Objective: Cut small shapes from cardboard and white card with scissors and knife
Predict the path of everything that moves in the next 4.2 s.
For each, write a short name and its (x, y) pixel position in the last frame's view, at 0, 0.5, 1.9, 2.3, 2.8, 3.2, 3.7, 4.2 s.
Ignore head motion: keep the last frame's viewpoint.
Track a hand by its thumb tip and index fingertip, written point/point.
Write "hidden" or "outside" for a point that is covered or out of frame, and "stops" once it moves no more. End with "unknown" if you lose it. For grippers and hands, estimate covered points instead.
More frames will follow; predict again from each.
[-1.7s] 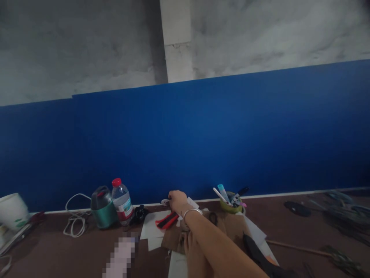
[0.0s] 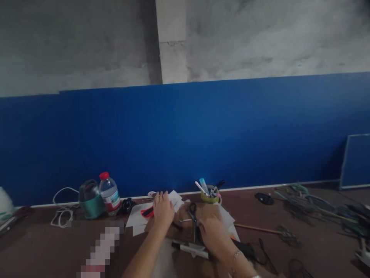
rectangular white card: (173, 198) (173, 196) (184, 216) (188, 213) (188, 216) (191, 211) (197, 214) (197, 209)
left hand: (167, 203)/(167, 194) (167, 200)/(168, 188) (176, 224)/(176, 212) (175, 222)/(170, 207) (175, 222)/(174, 211) (172, 221)/(171, 210) (190, 240)/(189, 237) (189, 239)/(190, 239)
right hand: (204, 225)/(200, 228) (202, 231)/(197, 227) (200, 221)/(199, 214) (201, 216)/(204, 222) (203, 220)/(200, 200) (207, 215)/(202, 204) (211, 217)/(206, 201) (210, 213)/(206, 199)

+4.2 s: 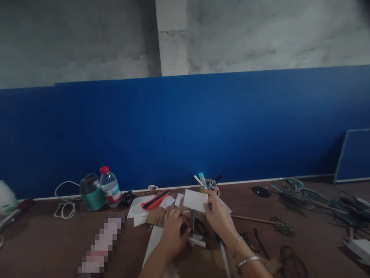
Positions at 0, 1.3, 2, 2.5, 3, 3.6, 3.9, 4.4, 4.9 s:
rectangular white card: (196, 201) (187, 215) (189, 205) (193, 199) (187, 203) (176, 201) (167, 197) (167, 197) hidden
left hand: (187, 229)/(189, 229) (175, 214)/(179, 218) (174, 214)/(178, 217) (176, 218)/(179, 223) (182, 215)/(184, 213) (176, 209)/(177, 207) (170, 207)/(168, 202) (170, 207)/(168, 203) unknown
right hand: (208, 205)/(205, 192) (201, 216)/(194, 204) (204, 210)/(198, 198) (205, 207)/(202, 196) (199, 211)/(198, 203) (197, 211)/(193, 210) (200, 213)/(195, 215) unknown

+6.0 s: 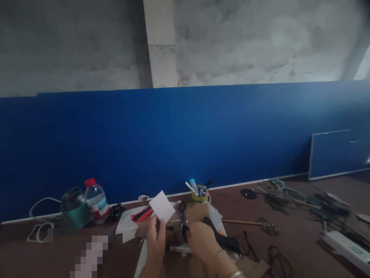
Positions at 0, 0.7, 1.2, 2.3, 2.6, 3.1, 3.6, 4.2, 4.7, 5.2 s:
rectangular white card: (162, 207) (163, 206) (165, 207) (183, 207) (184, 205) (181, 206) (172, 206) (162, 207) (171, 209) (175, 211)
red and black utility knife: (143, 214) (143, 214) (143, 214) (143, 214) (145, 215) (167, 224) (180, 224) (184, 197) (189, 192) (198, 196)
left hand: (162, 219)/(162, 214) (163, 219)/(159, 212) (165, 220)/(162, 213) (154, 217)/(154, 202) (151, 213)/(152, 202) (164, 211)/(169, 208) unknown
right hand: (191, 230)/(190, 232) (208, 192)/(206, 189) (206, 201)/(204, 203) (194, 212)/(193, 216) (195, 210)/(194, 214) (190, 213)/(192, 217) (182, 239)/(172, 226) (188, 203)/(186, 207) (199, 202)/(192, 189) (202, 192)/(198, 191)

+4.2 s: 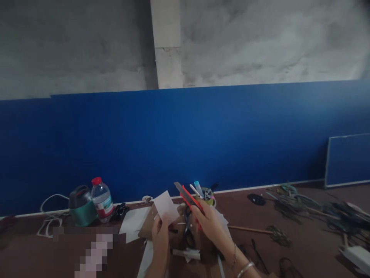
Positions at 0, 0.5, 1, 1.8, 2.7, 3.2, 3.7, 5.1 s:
rectangular white card: (166, 208) (175, 212) (180, 213) (181, 214) (183, 216) (185, 217) stops
red and black utility knife: (191, 201) (200, 197) (208, 201) hidden (217, 211) (213, 209) (210, 207) (209, 204)
left hand: (167, 213)/(168, 210) (176, 220)/(172, 214) stops
right hand: (193, 206)/(191, 210) (205, 206)/(197, 192) (208, 195)/(204, 194) unknown

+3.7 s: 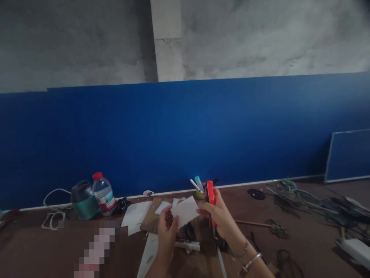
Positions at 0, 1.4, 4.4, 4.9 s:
left hand: (177, 214)/(171, 207) (178, 215)/(172, 207) (175, 211)/(176, 216) (177, 212)/(176, 209)
right hand: (201, 202)/(206, 190) (203, 191)/(205, 195) unknown

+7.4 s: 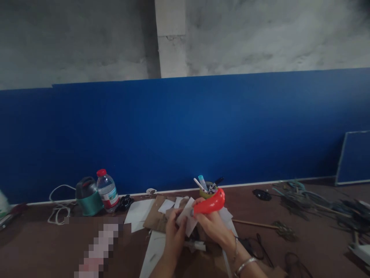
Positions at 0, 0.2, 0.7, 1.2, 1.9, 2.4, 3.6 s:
rectangular white card: (187, 215) (187, 215) (187, 217) (189, 219) (191, 221) (192, 222) (187, 217)
right hand: (198, 213)/(194, 211) (198, 213)/(195, 211) (198, 214)/(195, 213) (200, 217)/(194, 209) (202, 215)/(195, 210) (202, 213)/(197, 207) (197, 204)/(196, 205)

